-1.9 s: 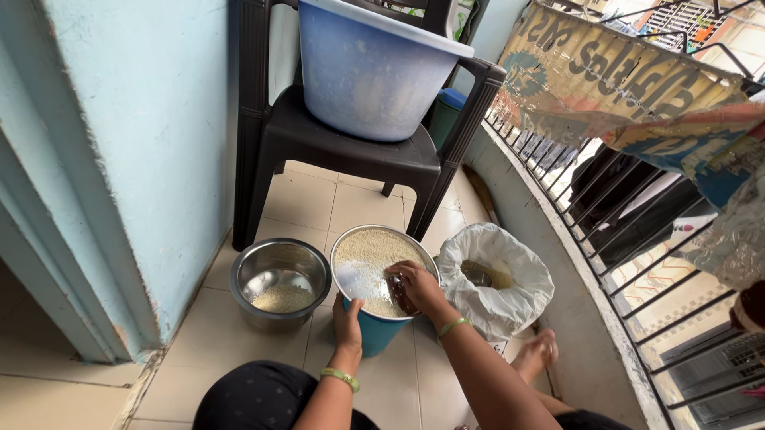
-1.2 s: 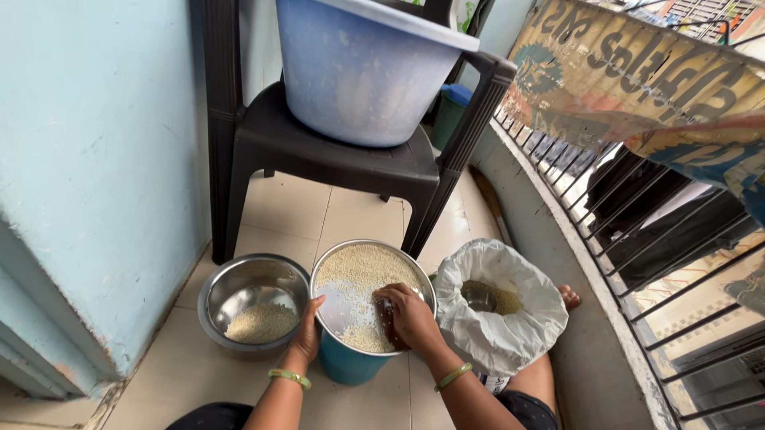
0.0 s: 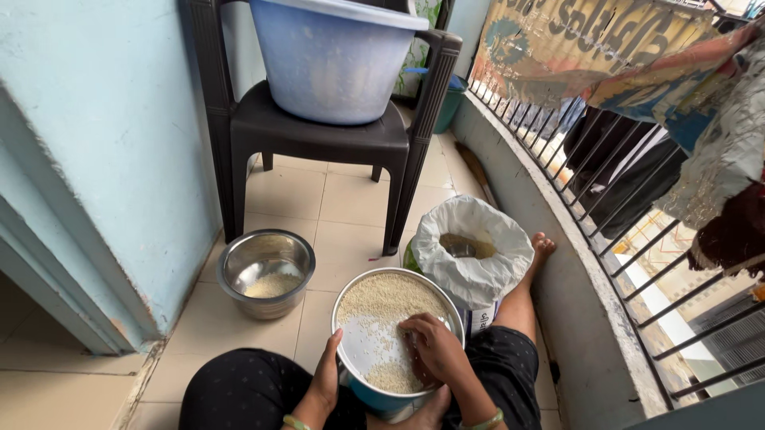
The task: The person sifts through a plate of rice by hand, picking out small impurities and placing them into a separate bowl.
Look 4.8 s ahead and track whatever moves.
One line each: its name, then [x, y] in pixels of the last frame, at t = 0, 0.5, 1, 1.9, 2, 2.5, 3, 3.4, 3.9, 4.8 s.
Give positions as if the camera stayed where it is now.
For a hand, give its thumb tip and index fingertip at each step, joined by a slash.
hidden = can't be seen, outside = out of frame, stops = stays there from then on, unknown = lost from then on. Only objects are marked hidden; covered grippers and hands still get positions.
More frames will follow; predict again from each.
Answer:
left hand: [335, 331]/[351, 331] [333, 334]/[349, 335] [336, 330]/[338, 310] stops
right hand: [418, 335]/[403, 327] [408, 383]/[383, 371] [411, 374]/[386, 364] [404, 340]/[386, 321] [405, 344]/[382, 325] [387, 338]/[377, 321] [394, 378]/[373, 373] [422, 349]/[406, 332] [411, 368]/[405, 350] [424, 370]/[400, 349]

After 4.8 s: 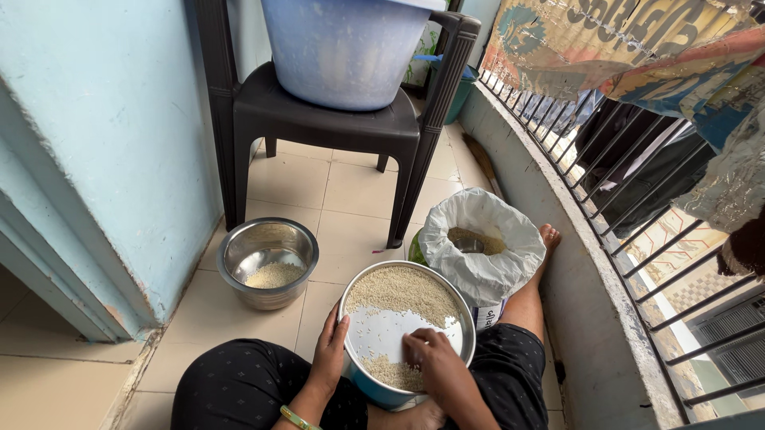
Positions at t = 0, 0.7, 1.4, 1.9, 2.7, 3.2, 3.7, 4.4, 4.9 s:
left hand: [344, 318]/[347, 302] [344, 318]/[347, 303] [345, 318]/[347, 302] [346, 318]/[348, 301] [340, 324]/[341, 307] [342, 323]/[337, 309] [340, 321]/[347, 318] stops
right hand: [429, 360]/[406, 339] [389, 364]/[368, 356] [378, 355]/[356, 344] [402, 346]/[384, 315] [372, 371]/[359, 346] [442, 326]/[427, 307] [428, 328]/[417, 324] [412, 325]/[417, 324] [431, 316]/[433, 312]

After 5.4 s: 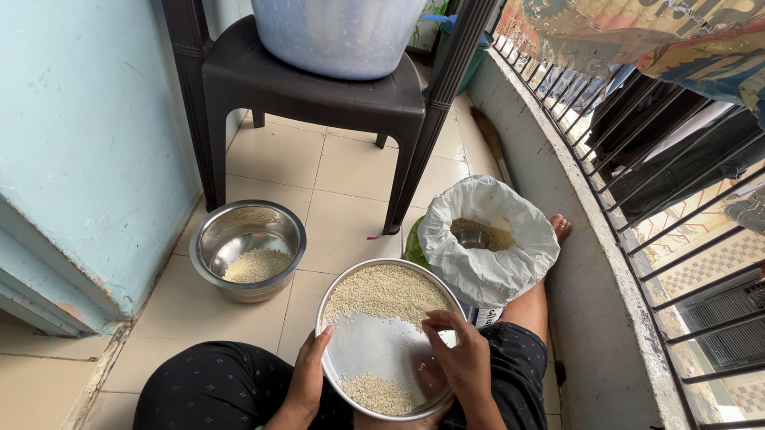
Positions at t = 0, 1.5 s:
right hand: [427, 332]/[430, 314] [418, 348]/[412, 341]

